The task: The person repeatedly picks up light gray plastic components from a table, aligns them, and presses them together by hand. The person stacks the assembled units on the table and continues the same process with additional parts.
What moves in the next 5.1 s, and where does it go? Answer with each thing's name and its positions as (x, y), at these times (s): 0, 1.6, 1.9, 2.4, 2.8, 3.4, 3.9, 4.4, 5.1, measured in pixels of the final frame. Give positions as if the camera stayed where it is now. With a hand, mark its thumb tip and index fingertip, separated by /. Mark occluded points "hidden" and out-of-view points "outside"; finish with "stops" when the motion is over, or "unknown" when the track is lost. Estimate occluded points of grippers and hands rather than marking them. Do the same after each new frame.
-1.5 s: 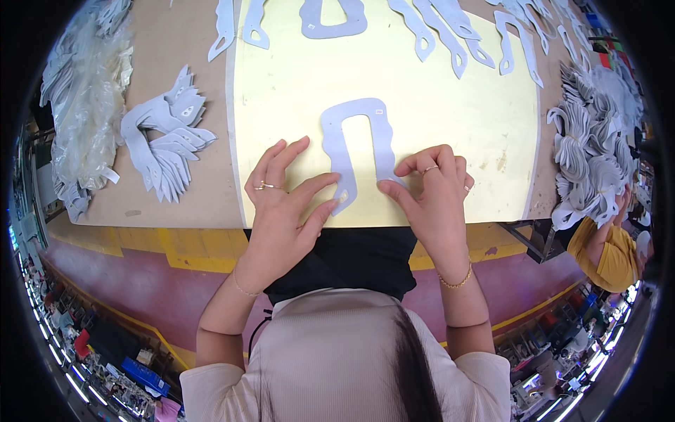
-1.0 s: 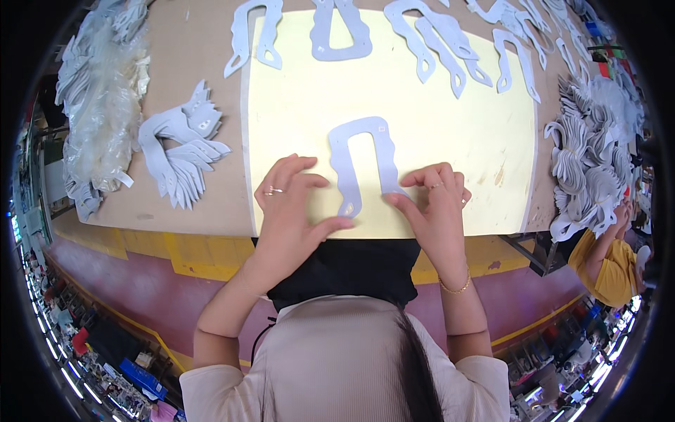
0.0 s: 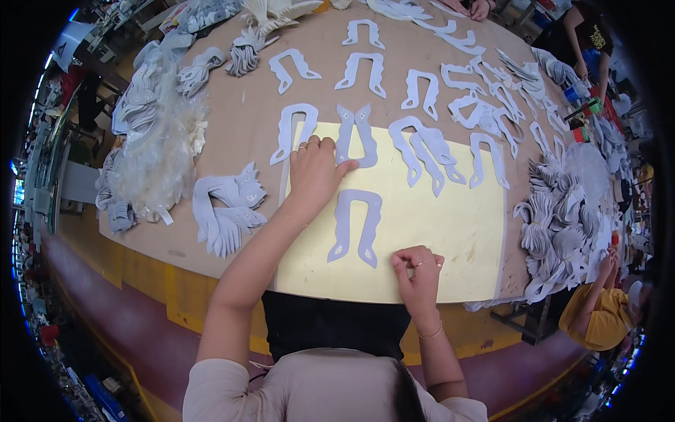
light gray U-shaped piece: (356, 225) (356, 225) (356, 225) (354, 222) (353, 195) hidden hidden hidden hidden
gray U-shaped piece with eyelets: (356, 138) (362, 240) (362, 214) (364, 206) (360, 177) (360, 188) stops
light gray U-shaped piece: hidden hidden hidden hidden hidden hidden (226, 206) (319, 287) (354, 260)
left hand: (346, 163)/(332, 154) (348, 227)/(344, 220) (347, 198)/(341, 187) (349, 185)/(346, 181) (354, 158)/(357, 152) (364, 192)/(367, 167) (208, 187)/(201, 178) (297, 295)/(305, 292) (337, 277)/(343, 267)
right hand: (393, 259)/(397, 260) (373, 234)/(376, 228) (372, 209)/(379, 201) (372, 198)/(380, 194) (372, 186)/(377, 179) (397, 233)/(383, 227) (393, 238)/(385, 233) (323, 309)/(320, 267) (395, 275)/(399, 270)

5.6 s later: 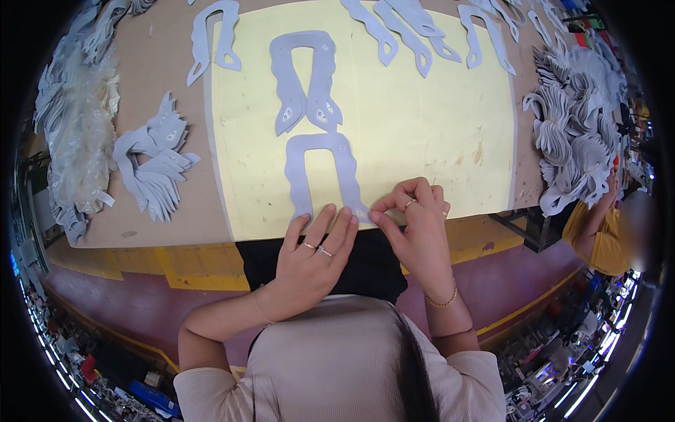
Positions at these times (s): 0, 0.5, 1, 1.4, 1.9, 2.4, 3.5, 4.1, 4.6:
light gray U-shaped piece: (322, 177) (323, 177) (327, 178) (329, 174) (328, 173) (326, 171) (305, 81) stops
left hand: (342, 248)/(351, 221) (342, 252)/(350, 223) (271, 231)/(269, 210) (299, 229)/(291, 210) (300, 234)/(298, 217) (291, 228)/(300, 216) (282, 69)/(276, 42) (287, 111)/(278, 81) (129, 149)/(119, 142)
right hand: (376, 217)/(381, 210) (375, 211)/(379, 208) (373, 203)/(378, 195) (322, 213)/(324, 209) (321, 214)/(326, 210) (320, 213)/(324, 207) (338, 63)/(338, 61) (347, 107)/(346, 78) (364, 122)/(359, 99)

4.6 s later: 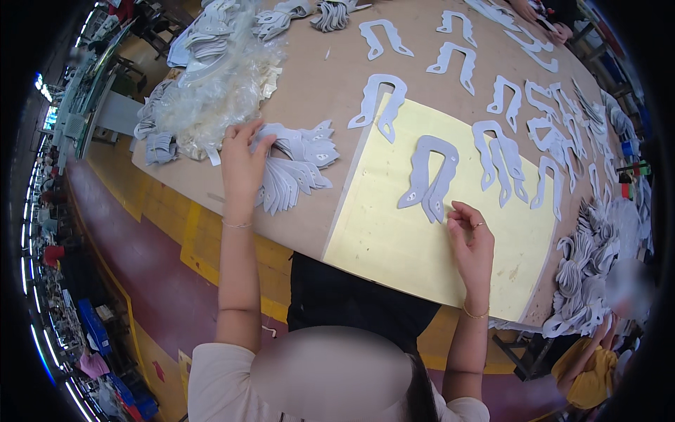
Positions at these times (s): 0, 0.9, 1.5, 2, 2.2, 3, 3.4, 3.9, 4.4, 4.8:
light gray U-shaped piece: (285, 160) (333, 244) (401, 252) (400, 251) (400, 251) (395, 249) (395, 249) (395, 249) (401, 252) (404, 255)
left hand: (268, 136)/(261, 123) (326, 267)/(324, 252) (391, 228)/(393, 221) (370, 237)/(377, 226) (366, 258)/(376, 248) (385, 300)/(403, 288) (385, 300)/(404, 288) (385, 300)/(403, 287) (386, 241)/(381, 213) (392, 234)/(388, 221)
right hand: (451, 221)/(454, 204) (368, 279)/(382, 232) (424, 246)/(429, 231) (431, 252)/(437, 240) (434, 272)/(438, 267) (420, 292)/(424, 288) (420, 292)/(424, 289) (420, 290)/(424, 289) (426, 254)/(441, 242) (423, 244)/(434, 239)

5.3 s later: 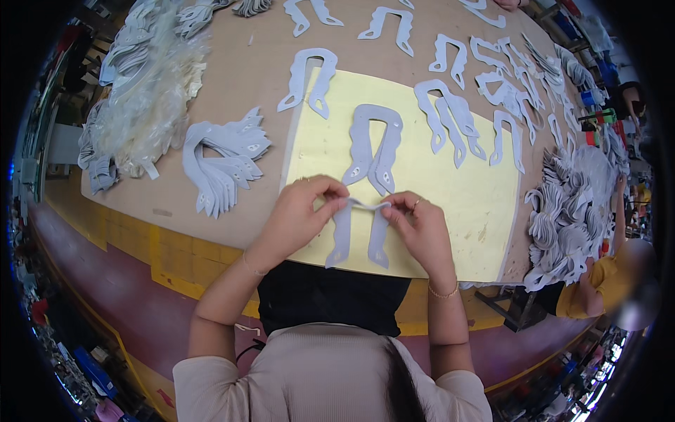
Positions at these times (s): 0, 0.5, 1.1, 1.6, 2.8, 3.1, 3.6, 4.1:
light gray U-shaped piece: (361, 227) (373, 142) stops
light gray U-shaped piece: hidden hidden (212, 164) (208, 157) (368, 245) (364, 226) stops
left hand: (343, 204)/(341, 195) (362, 105)/(362, 90) (192, 165)/(181, 160) (187, 151)/(178, 150) (344, 235)/(353, 225) (342, 212)/(356, 199) (335, 254)/(346, 236) (332, 256)/(346, 235)
right hand: (384, 211)/(386, 204) (399, 122)/(401, 119) (406, 187)/(407, 178) (392, 195)/(393, 189) (376, 240)/(381, 230) (385, 217)/(387, 200) (395, 248)/(398, 241) (371, 255)/(373, 248)

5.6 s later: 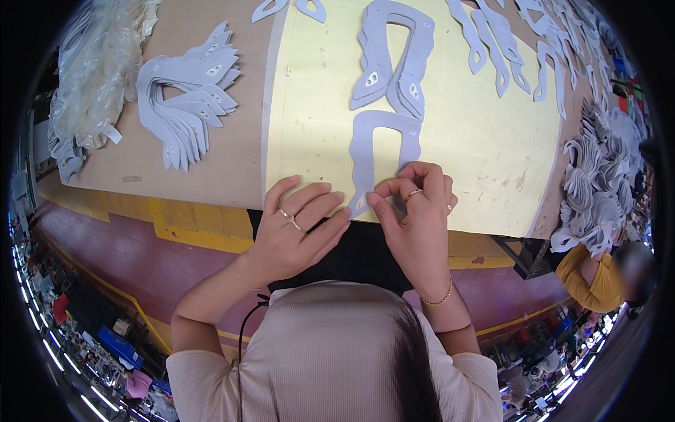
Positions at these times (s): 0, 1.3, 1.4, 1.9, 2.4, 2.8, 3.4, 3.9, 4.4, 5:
left hand: (337, 227)/(344, 215) (344, 228)/(355, 210) (345, 226)/(356, 210) (341, 228)/(354, 203) unknown
right hand: (374, 199)/(381, 194) (374, 206)/(377, 201) (372, 206)/(377, 201) (379, 199)/(383, 190) (378, 197)/(384, 191) (375, 199)/(384, 193) (375, 195)/(391, 185) (374, 191)/(387, 187) (374, 186)/(383, 177) (365, 235)/(371, 201)

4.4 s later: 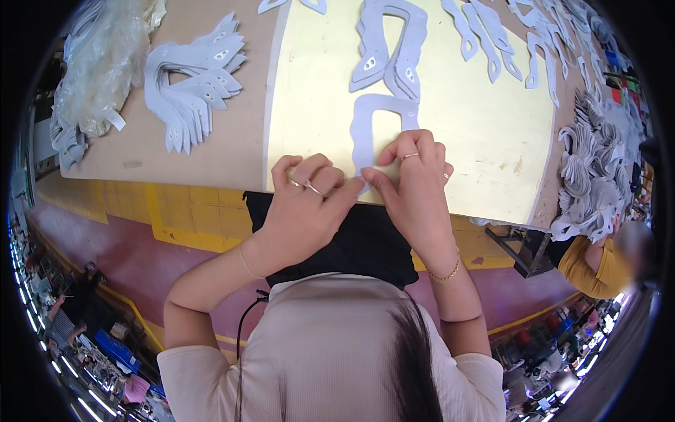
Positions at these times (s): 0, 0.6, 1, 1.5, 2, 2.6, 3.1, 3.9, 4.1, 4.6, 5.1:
light gray U-shaped piece: (383, 140) (381, 143) (375, 146) (372, 142) (372, 143) (373, 143) (376, 144) (379, 146) (378, 147) (381, 145) (385, 161)
left hand: (342, 204)/(357, 180) (336, 215)/(352, 190) (330, 214)/(346, 189) (376, 223)/(393, 192) (376, 221)/(400, 193) (379, 218)/(402, 196) (381, 216)/(398, 192) (378, 217)/(398, 197) (380, 219)/(401, 195) (359, 122)/(348, 99) (362, 148)/(361, 136)
right hand: (374, 171)/(382, 161) (366, 221)/(371, 184) (375, 218)/(386, 184) (419, 193)/(426, 185) (414, 195)/(423, 188) (416, 187)/(423, 183) (420, 193)/(423, 186) (415, 185)/(419, 184) (450, 204)/(459, 201) (413, 123)/(426, 111) (408, 141)/(409, 127)

